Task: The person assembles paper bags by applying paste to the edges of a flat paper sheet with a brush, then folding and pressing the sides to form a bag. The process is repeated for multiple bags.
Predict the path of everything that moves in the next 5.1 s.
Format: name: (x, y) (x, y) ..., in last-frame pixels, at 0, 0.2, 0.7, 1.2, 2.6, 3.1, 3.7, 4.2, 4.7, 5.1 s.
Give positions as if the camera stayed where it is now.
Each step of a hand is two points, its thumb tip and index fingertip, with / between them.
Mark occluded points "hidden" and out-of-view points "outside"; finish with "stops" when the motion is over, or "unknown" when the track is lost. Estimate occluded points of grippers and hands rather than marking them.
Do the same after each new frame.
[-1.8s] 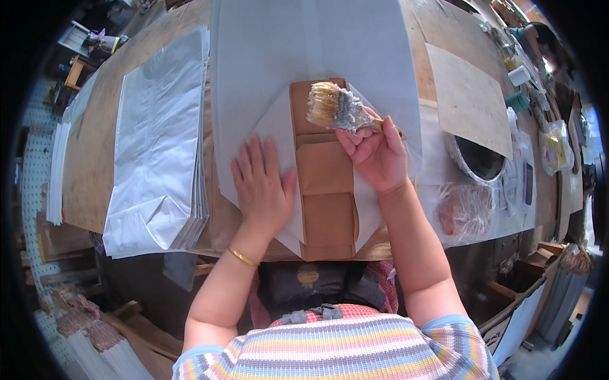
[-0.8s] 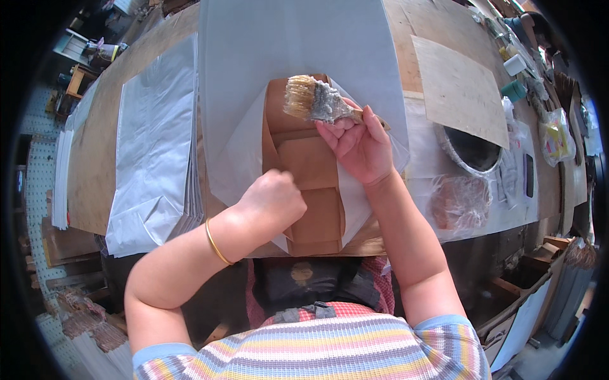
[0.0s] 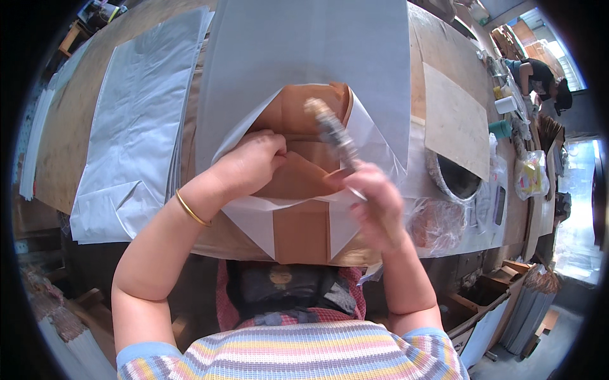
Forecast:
wooden-handled paste brush: (343, 144) (335, 199) (331, 183) (340, 178) (321, 164) (337, 251) (284, 247) (331, 254) (373, 125) (328, 108)
left hand: (280, 160)/(279, 157) (288, 155)/(289, 154) (277, 149)/(275, 146) (279, 142)/(272, 130) (273, 175)/(277, 135) (276, 173)/(280, 132) (274, 156)/(281, 140) (272, 155)/(282, 136) (269, 160)/(280, 141) (270, 166)/(268, 143)
right hand: (341, 209)/(341, 179) (337, 233)/(333, 228) (336, 181)/(338, 177) (338, 171)/(340, 171) (352, 154)/(330, 147) (345, 261)/(339, 249) (304, 259)/(290, 246) (337, 271)/(334, 256) (372, 120)/(373, 124) (325, 120)/(323, 103)

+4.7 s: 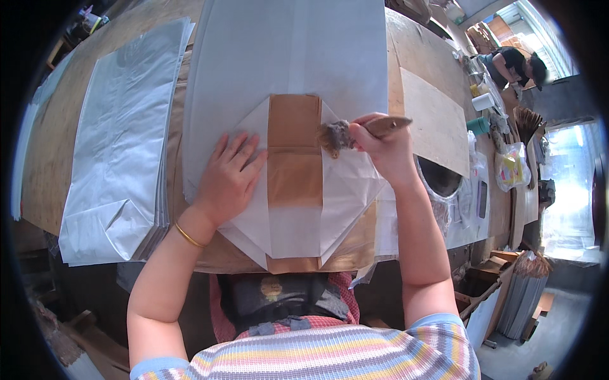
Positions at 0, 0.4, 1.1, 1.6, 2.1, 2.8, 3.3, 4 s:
wooden-handled paste brush: (354, 132) (313, 121) (291, 99) (435, 212) stops
white paper bag with brown lining: (289, 109) (289, 109) (289, 109) (289, 109) (285, 101) (287, 119) stops
left hand: (253, 172)/(263, 152) (254, 179)/(251, 155) (258, 174)/(247, 159) (245, 173)/(241, 157) (225, 149)/(228, 139) (233, 212)/(259, 191) (241, 248)/(249, 228) (239, 248)/(246, 225)
right hand: (352, 127)/(353, 131) (307, 130)/(304, 114) (290, 98)/(292, 97) (432, 236)/(433, 221) (352, 150)/(352, 146) (352, 206)/(326, 187) (328, 248)/(332, 225) (340, 230)/(342, 224)

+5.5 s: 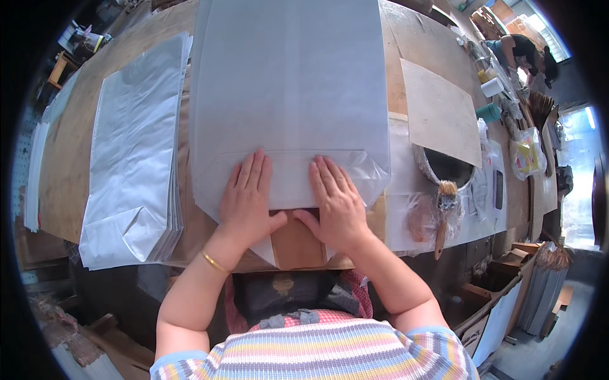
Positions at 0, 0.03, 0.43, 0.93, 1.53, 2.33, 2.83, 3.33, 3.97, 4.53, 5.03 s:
white paper bag with brown lining: (289, 104) (289, 104) (268, 79) (117, 166) (131, 159) stops
white paper bag with brown lining: (299, 249) (299, 249) (299, 249) (299, 249) (299, 249) (281, 119) (281, 115) (287, 124) stops
left hand: (275, 215)/(262, 165) (275, 213)/(263, 163) (278, 177)/(276, 154) (108, 241)/(107, 222) (164, 250)/(157, 207) (221, 186)/(224, 176) (252, 224)/(229, 173) (260, 159)/(244, 136) (253, 161)/(243, 144) (253, 161)/(244, 148) (232, 166)/(244, 158)
right hand: (298, 210)/(317, 163) (305, 207)/(323, 162) (335, 198)/(332, 174) (321, 173)/(313, 166) (343, 180)/(347, 152) (352, 173)/(342, 161) (326, 216)/(337, 161) (335, 154)/(331, 142) (282, 188)/(269, 169) (264, 182)/(256, 163) (260, 176)/(261, 172)

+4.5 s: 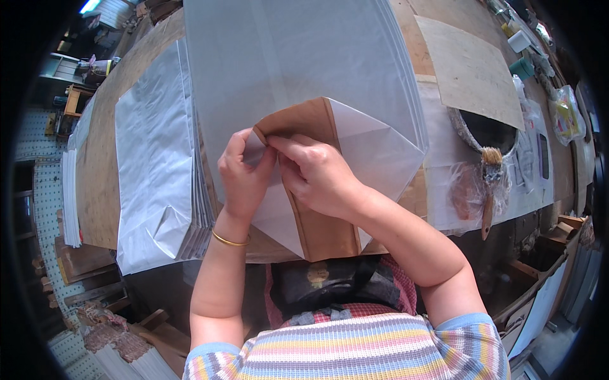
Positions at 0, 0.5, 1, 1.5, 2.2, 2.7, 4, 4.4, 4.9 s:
white paper bag with brown lining: (300, 98) (299, 98) (293, 100) (292, 107) stops
left hand: (273, 144)/(260, 132) (249, 153)/(262, 143) (254, 130)/(265, 123) (257, 130)/(266, 119) (259, 134)/(268, 122) stops
right hand: (286, 165)/(274, 146) (281, 159)/(282, 154) (341, 132)/(346, 101) (342, 128)/(336, 104) (345, 126)/(337, 108) (344, 125)/(335, 109) (351, 134)/(353, 109) (347, 127)/(348, 110) (348, 119)/(349, 108)

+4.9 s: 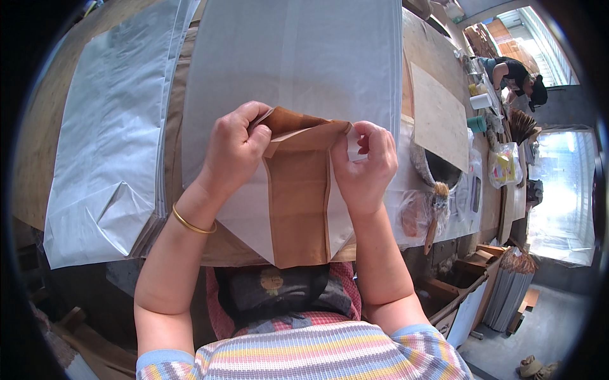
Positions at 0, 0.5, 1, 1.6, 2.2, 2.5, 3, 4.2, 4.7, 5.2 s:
white paper bag with brown lining: (295, 104) (298, 103) (306, 94) (302, 98) (302, 95) (300, 100) (295, 103) (307, 95) (313, 87) (307, 84)
left hand: (260, 125)/(269, 117) (263, 134)/(273, 122) (303, 136)/(309, 131) (310, 138)/(306, 136) (315, 137)/(315, 138) (308, 140)/(304, 139) (285, 125)/(275, 124) (241, 191)/(263, 166) (253, 172)/(247, 163) (242, 209)/(246, 168)
right hand: (347, 136)/(355, 127) (358, 136)/(357, 132) (351, 144)/(342, 137) (322, 146)/(326, 141) (326, 148)/(326, 148) (320, 151)/(327, 153) (315, 199)/(314, 194) (347, 222)/(339, 208) (348, 173)/(348, 169) (439, 223)/(442, 211)

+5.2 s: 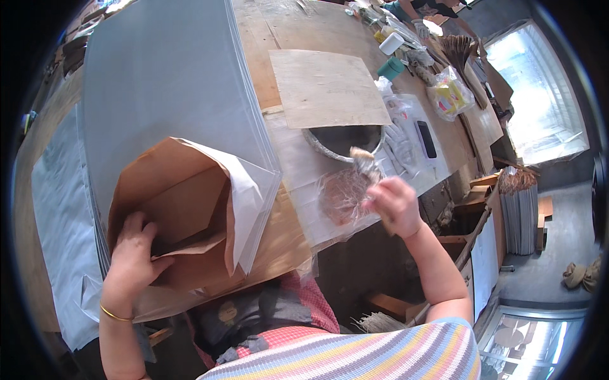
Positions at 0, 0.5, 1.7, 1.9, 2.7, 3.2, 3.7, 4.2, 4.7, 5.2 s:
wooden-handled paste brush: (373, 180) (368, 143) (215, 196) (194, 219) (229, 128) (195, 154) (194, 164) (189, 162) (186, 163) (191, 167)
white paper bag with brown lining: (169, 138) (168, 140) (158, 157) (167, 158) (164, 155) (161, 154) (162, 152) (161, 144) (167, 152) (164, 158)
left hand: (166, 263)/(154, 230) (162, 266)/(151, 245) (156, 233)/(154, 234) (161, 218)/(158, 219) (159, 218)/(164, 215) (148, 221)/(124, 199) (161, 205)/(135, 185) (155, 214)/(122, 187) (170, 267)/(169, 261) (162, 267)/(161, 261)
right hand: (370, 196)/(365, 183) (370, 146)/(366, 141) (218, 191)/(212, 185) (184, 217)/(188, 219) (263, 128)/(241, 119) (228, 143)/(200, 144) (227, 149)/(199, 149) (222, 148)/(195, 149) (220, 147)/(192, 148) (221, 146)/(191, 153)

